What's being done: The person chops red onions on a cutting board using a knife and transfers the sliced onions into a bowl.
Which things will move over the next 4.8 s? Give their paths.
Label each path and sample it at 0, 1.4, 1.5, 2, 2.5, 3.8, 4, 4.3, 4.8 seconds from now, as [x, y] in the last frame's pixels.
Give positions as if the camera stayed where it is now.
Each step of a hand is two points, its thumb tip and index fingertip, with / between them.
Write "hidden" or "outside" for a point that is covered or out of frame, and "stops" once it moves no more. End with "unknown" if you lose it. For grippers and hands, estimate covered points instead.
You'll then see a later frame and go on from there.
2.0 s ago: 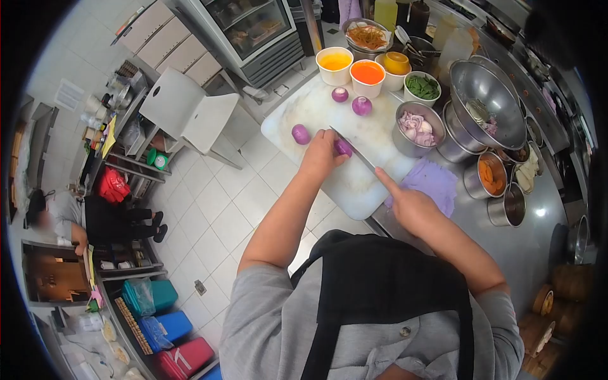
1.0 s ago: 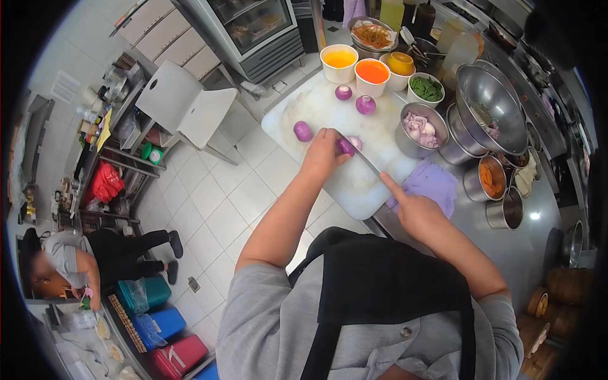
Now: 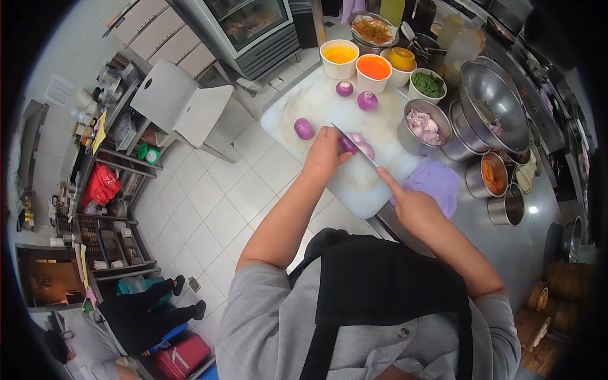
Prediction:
chef's knife with yellow handle: [362, 153] [343, 138] [342, 137] [345, 139] [335, 131] [333, 133] [334, 127] [341, 136] [340, 137]
right hand: [402, 201]/[381, 167] [378, 178]/[358, 146] [378, 177]/[357, 144] [383, 186]/[364, 150] [376, 174]/[353, 142] [370, 171]/[350, 140] [369, 165]/[348, 133] [382, 180]/[362, 145] [380, 179]/[359, 144]

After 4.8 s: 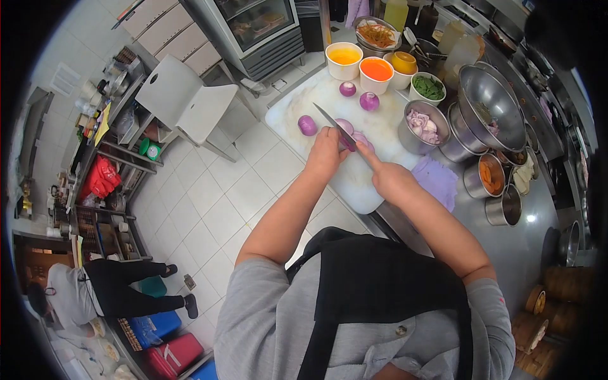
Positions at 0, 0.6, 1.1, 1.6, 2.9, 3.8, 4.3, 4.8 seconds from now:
chef's knife with yellow handle: [343, 133] [334, 127] [343, 132] [338, 129] [363, 135] [440, 209] [422, 208] [393, 187]
bunch of red onion slices: [358, 138] [358, 138] [358, 138] [358, 138] [358, 138] [358, 138] [365, 142] [370, 138]
left hand: [346, 151]/[338, 132] [345, 149]/[339, 131] [345, 150]/[338, 134] [344, 151]/[338, 134] [371, 159]/[376, 146] [379, 178]/[385, 163] [363, 159]/[362, 146] [381, 136]/[357, 113]
right hand: [380, 175]/[361, 141] [365, 156]/[346, 126] [380, 174]/[361, 140] [374, 169]/[355, 135] [390, 168]/[394, 122] [455, 255]/[458, 228] [432, 242]/[432, 217] [399, 208]/[399, 180]

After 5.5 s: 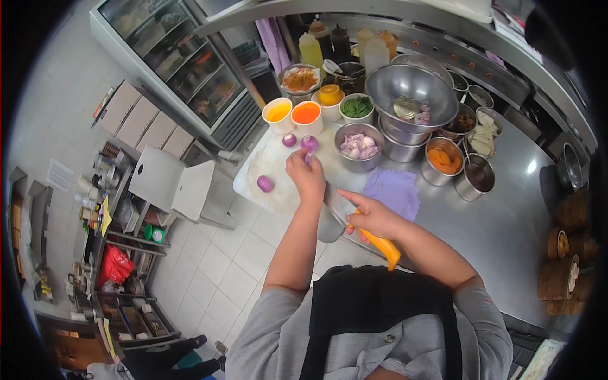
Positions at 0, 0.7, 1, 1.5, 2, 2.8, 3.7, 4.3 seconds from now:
chef's knife with yellow handle: [344, 209] [438, 211] [409, 179] [388, 170] [354, 198] [327, 194] [315, 188] [315, 191]
peeled red onion: [265, 183] [265, 183] [265, 183] [265, 182] [301, 186] stops
bunch of red onion slices: [309, 160] [360, 146] stops
left hand: [313, 155]/[305, 148] [333, 98]/[334, 94] [279, 129]/[281, 125] [274, 183]/[261, 170] [310, 190]/[295, 175] [306, 193]/[294, 179] stops
right hand: [349, 218]/[340, 190] [452, 244]/[449, 211] [427, 218]/[424, 184] [418, 213]/[405, 187] [380, 229]/[379, 209] [359, 216]/[361, 211] [346, 209]/[346, 205] [344, 211]/[343, 206]

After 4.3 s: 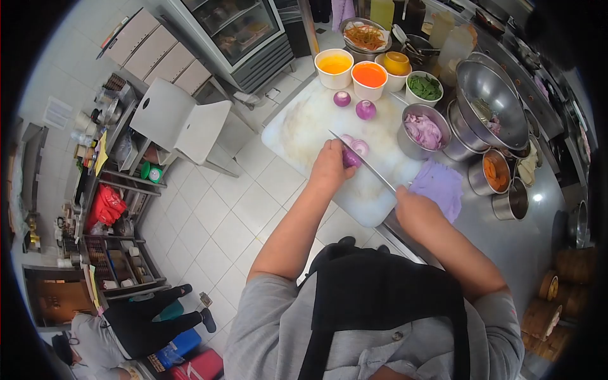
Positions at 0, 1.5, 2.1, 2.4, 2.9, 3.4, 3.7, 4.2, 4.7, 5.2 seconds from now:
chef's knife with yellow handle: [371, 169] [350, 152] [366, 166] [366, 167] [354, 155] [358, 162] [342, 147] [358, 160] [356, 159] [345, 149]
right hand: [401, 202]/[399, 194] [384, 184]/[383, 177] [401, 201]/[400, 195] [401, 202]/[400, 195] [387, 189]/[386, 183] [391, 195]/[393, 188] [373, 176]/[372, 170] [390, 193]/[393, 185] [390, 193]/[391, 186] [378, 180]/[376, 173]

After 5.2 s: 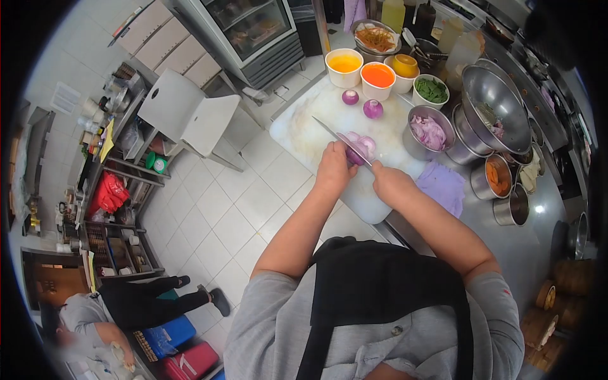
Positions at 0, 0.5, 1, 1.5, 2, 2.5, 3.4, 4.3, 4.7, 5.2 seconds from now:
right hand: [382, 177]/[380, 170] [390, 187]/[393, 180] [391, 186]/[393, 179] [386, 182]/[384, 176] [387, 183]/[390, 177] [387, 185]/[390, 179] [380, 172]/[381, 165] [389, 184]/[387, 176] [376, 177]/[376, 169] [383, 181]/[383, 172]

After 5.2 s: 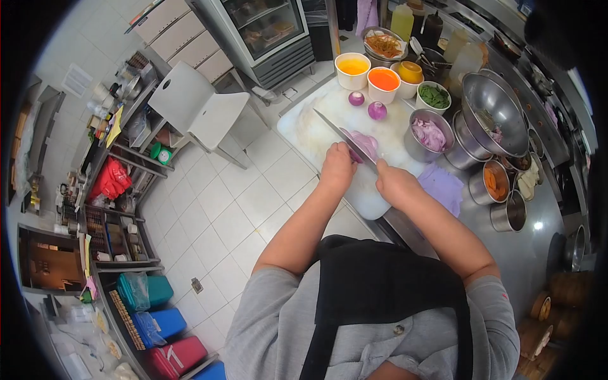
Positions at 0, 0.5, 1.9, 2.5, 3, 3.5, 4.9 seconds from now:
chef's knife with yellow handle: [352, 144] [352, 145] [349, 144] [365, 144] [392, 169] [383, 176] [371, 172]
right hand: [383, 177]/[383, 169] [383, 176]/[384, 170] [381, 176]/[380, 169] [391, 175]/[393, 168] [418, 201]/[422, 195] [417, 208]/[420, 202] [405, 202]/[402, 198]

